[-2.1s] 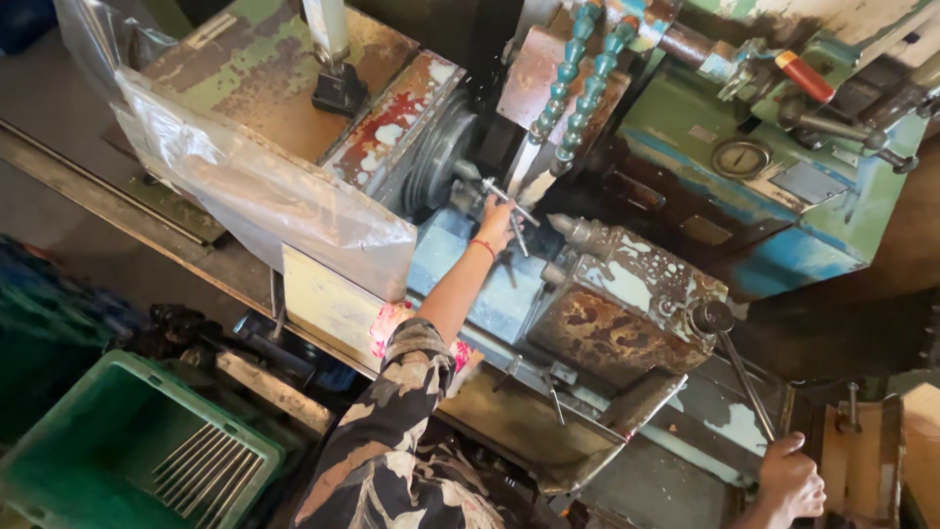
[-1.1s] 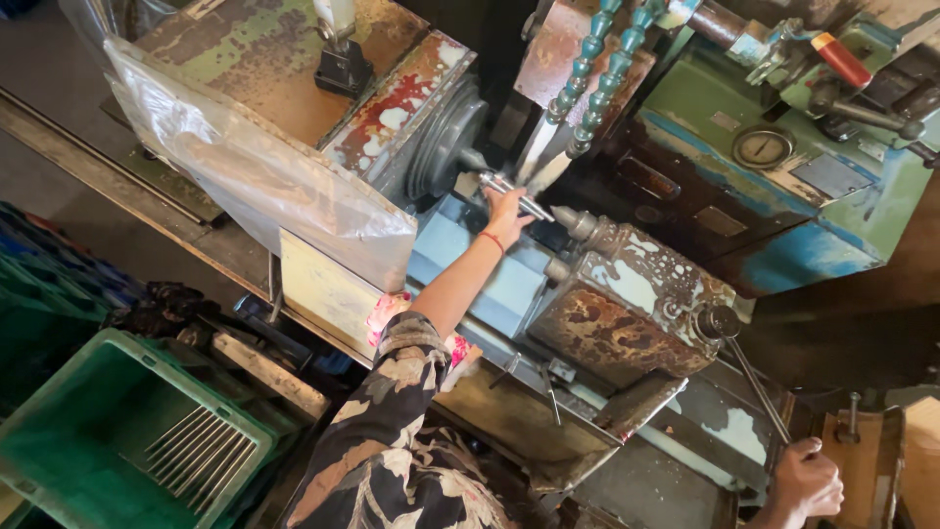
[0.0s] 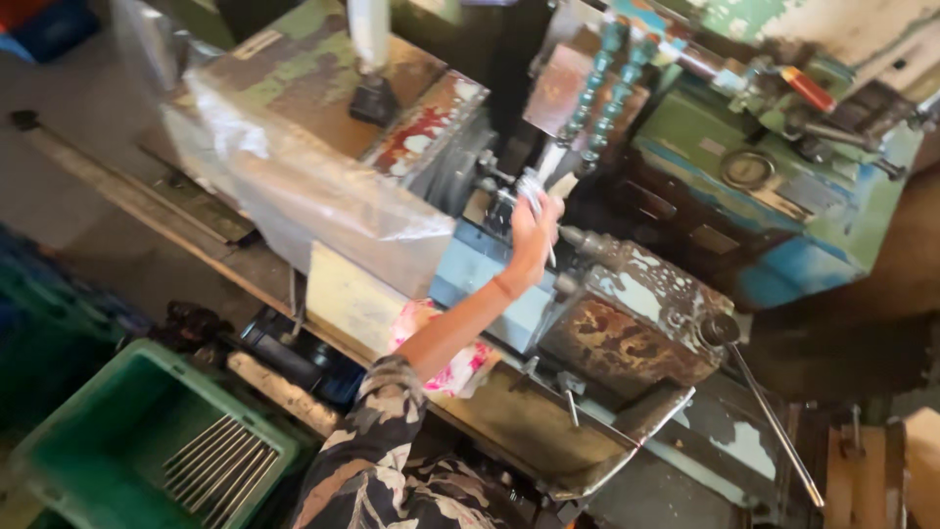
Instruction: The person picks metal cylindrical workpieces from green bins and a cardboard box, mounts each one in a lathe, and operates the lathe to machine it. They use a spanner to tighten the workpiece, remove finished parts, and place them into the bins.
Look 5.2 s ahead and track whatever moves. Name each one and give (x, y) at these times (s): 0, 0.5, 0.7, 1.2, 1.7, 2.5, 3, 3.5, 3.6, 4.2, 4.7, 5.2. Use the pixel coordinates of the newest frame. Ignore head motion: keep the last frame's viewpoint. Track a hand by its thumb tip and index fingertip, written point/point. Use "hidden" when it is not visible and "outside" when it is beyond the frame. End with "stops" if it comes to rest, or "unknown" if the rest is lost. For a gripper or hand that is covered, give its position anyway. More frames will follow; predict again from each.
steel shaft: (542, 228) (419, 290) (379, 335) (312, 358) (311, 372) (344, 343) hidden hidden hidden hidden hidden hidden
steel shaft: hidden hidden hidden hidden hidden hidden hidden outside outside (266, 451) (371, 415) (394, 396)
ring-shaped metal clamp with handle: (530, 190) (419, 287) (380, 333) (315, 355) (311, 370) (353, 307) (437, 357) (468, 403) (464, 406) (414, 390) (390, 364) (414, 378)
left hand: (553, 199)/(547, 204) (441, 298)/(430, 308) (399, 338)/(378, 332) (333, 334)/(332, 359) (336, 349)/(319, 374) (363, 329)/(363, 330) (288, 405)/(290, 388) (258, 521)/outside (261, 520)/outside (262, 426)/(264, 427) (390, 380)/(396, 357) (414, 407)/(405, 383)

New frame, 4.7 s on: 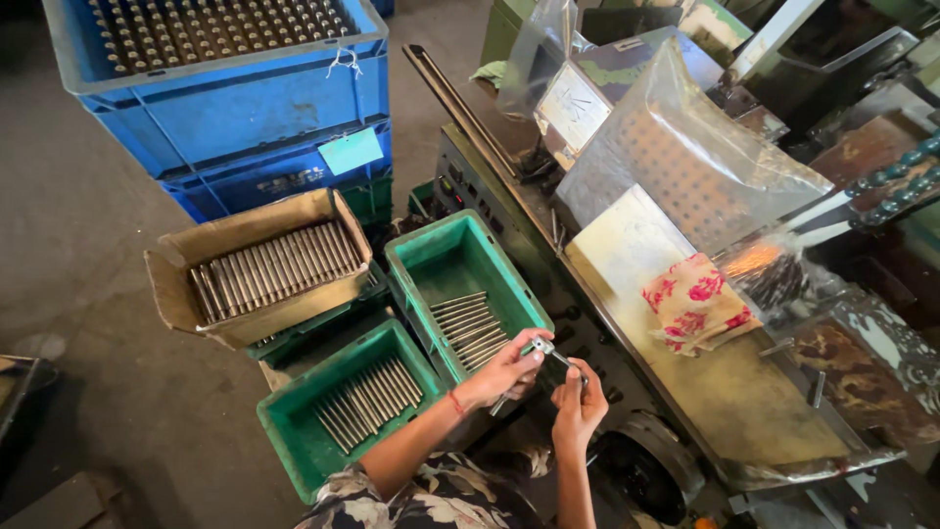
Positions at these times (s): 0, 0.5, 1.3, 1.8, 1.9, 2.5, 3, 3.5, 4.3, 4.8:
steel shaft: (515, 378) (548, 369) (546, 369) (559, 373) (537, 395) (528, 411) (523, 392) (619, 327) (682, 299) (683, 303)
ring-shaped metal clamp with handle: (540, 345) (552, 369) (549, 366) (561, 370) (560, 369) (562, 382) (552, 366) (616, 329) (665, 269) (671, 270)
left hand: (539, 357)/(549, 342) (555, 388)/(554, 365) (573, 380)/(560, 372) (586, 386)/(575, 377) (582, 382)/(573, 377) (578, 388)/(570, 392) (564, 371)/(556, 373) (627, 352)/(627, 339) (696, 259)/(683, 260) (696, 264)/(689, 265)
right hand: (571, 370)/(568, 362) (578, 375)/(566, 391) (574, 394)/(583, 386) (589, 401)/(594, 389) (589, 405)/(595, 391) (579, 417)/(569, 443) (562, 398)/(576, 420) (861, 500)/(849, 507) outside outside

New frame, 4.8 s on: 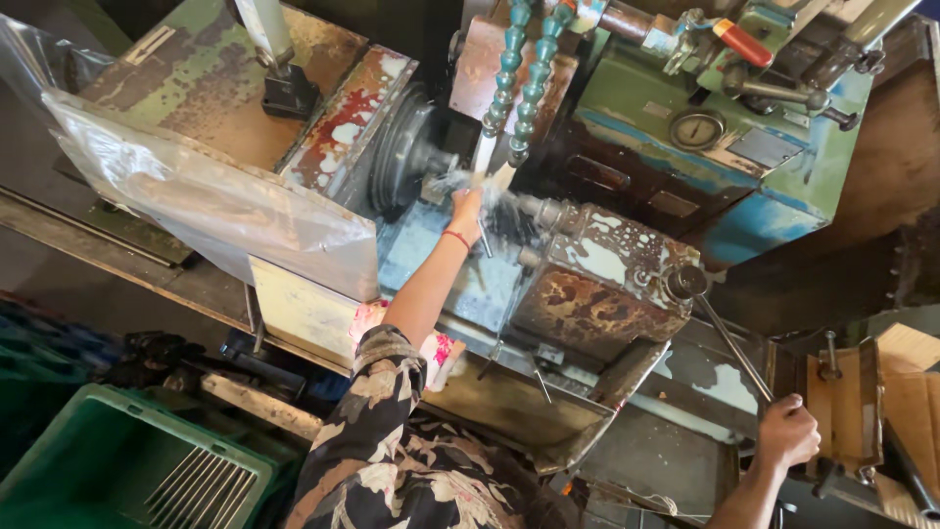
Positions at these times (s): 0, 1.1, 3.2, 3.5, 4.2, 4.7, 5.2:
steel lever handle: (736, 351) (741, 350) (706, 373) stops
steel shaft: hidden (490, 202) (464, 205) (358, 289) (224, 402) (229, 444) (210, 435)
steel shaft: (480, 231) (497, 223) (481, 174) (481, 174) hidden hidden hidden
ring-shaped metal clamp with handle: (467, 193) (487, 189) hidden hidden hidden hidden hidden
ring-shaped metal clamp with handle: hidden (468, 177) (475, 189) (385, 264) (275, 352) (300, 374) (275, 371)
left hand: (484, 175)/(481, 178) (496, 169)/(488, 170) (494, 192)/(493, 201) (407, 265)/(408, 273) (298, 330)/(298, 354) (316, 355)/(293, 376) (291, 339)/(292, 368)

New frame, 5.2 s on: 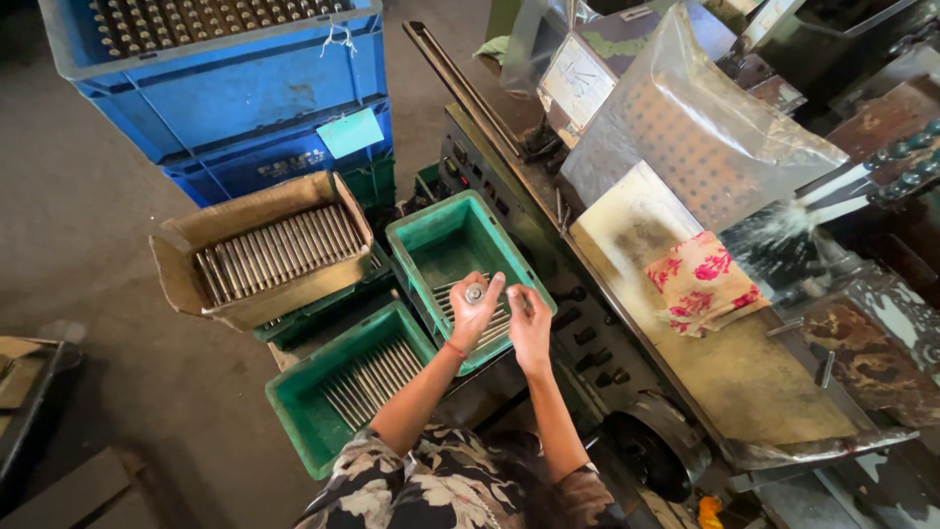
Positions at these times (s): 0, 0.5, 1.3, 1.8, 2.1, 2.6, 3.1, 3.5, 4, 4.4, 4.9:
steel shaft: (473, 294) (497, 303) (486, 326) stops
steel shaft: hidden hidden hidden (371, 426) (409, 383) (509, 362) (525, 367) (544, 365) (513, 366) (547, 348) (570, 361)
ring-shaped metal clamp with handle: (473, 292) (525, 262) (595, 390) (590, 412) (541, 376) (527, 330) (550, 337) (548, 365) (551, 337) (551, 346) (573, 360)
left hand: (501, 276)/(485, 299) (520, 302)/(503, 307) (371, 388)/(360, 403) (382, 413)/(391, 423) (401, 369)/(398, 366) (526, 341)/(535, 321) (556, 351)/(555, 329) (554, 385)/(556, 360) (565, 345)/(558, 346) (573, 359)/(563, 349) (594, 375)/(583, 366)
right hand: (514, 291)/(508, 292) (549, 278)/(548, 276) (624, 410)/(624, 410) (618, 431)/(621, 428) (567, 393)/(569, 387) (556, 354)/(552, 346) (584, 361)/(579, 353) (570, 365)/(554, 376) (564, 365)/(579, 361) (575, 375)/(586, 366) (596, 394)/(602, 378)

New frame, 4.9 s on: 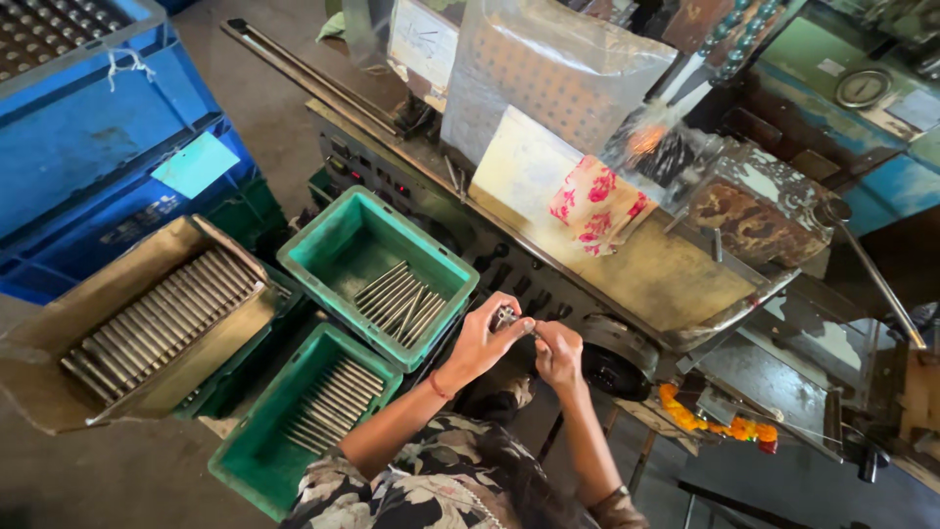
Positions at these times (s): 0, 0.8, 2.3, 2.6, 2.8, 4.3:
steel lever handle: (881, 284) (881, 284) (881, 284) (836, 326) (834, 345) (851, 332)
steel shaft: (502, 319) (495, 360) (583, 307) (612, 217) (597, 207) (602, 195)
ring-shaped metal clamp with handle: (505, 316) (520, 318) (624, 279) (606, 185) (589, 175) (587, 170)
left hand: (528, 323)/(515, 318) (535, 322)/(527, 325) (641, 292)/(634, 293) (634, 178)/(624, 184) (614, 163)/(606, 160) (611, 179)/(589, 163)
right hand: (536, 339)/(537, 322) (543, 353)/(543, 380) (634, 328)/(628, 347) (850, 353)/(861, 374) (868, 393)/(859, 425) (895, 433)/(865, 445)

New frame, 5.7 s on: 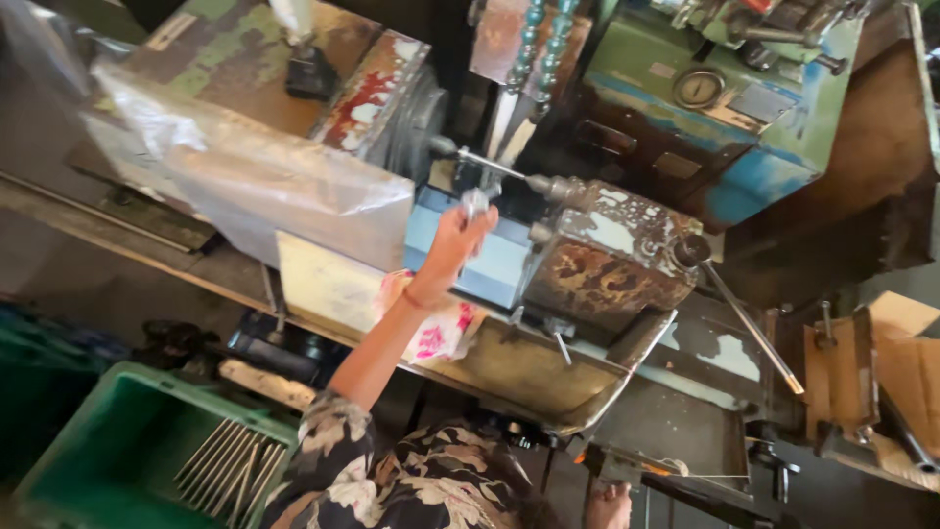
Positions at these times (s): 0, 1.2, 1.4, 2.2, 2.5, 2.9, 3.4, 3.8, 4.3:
steel shaft: (470, 228) (349, 345) (342, 365) (350, 361) (318, 345) (308, 351) (318, 351) (299, 387) (313, 368)
ring-shaped metal clamp with handle: (474, 203) (316, 351) (318, 367) (318, 375) (272, 364) (307, 344) (316, 351) (302, 382) (307, 350)
small metal snap gauge: hidden (366, 340) (361, 345) (381, 349) (416, 345) (626, 230) hidden hidden hidden
left hand: (493, 213)/(484, 229) (303, 330)/(300, 316) (302, 344)/(300, 337) (299, 347)/(292, 351) (248, 343)/(256, 357) (333, 340)/(320, 345) (341, 330)/(340, 351) (319, 360)/(307, 384) (321, 337)/(328, 341)
right hand: (636, 461)/(619, 458) (364, 348)/(368, 347) (355, 345)/(368, 344) (376, 340)/(386, 346) (431, 341)/(431, 342) (610, 226)/(623, 229) (372, 336)/(368, 355) (349, 350)/(337, 358) (346, 342)/(347, 329)

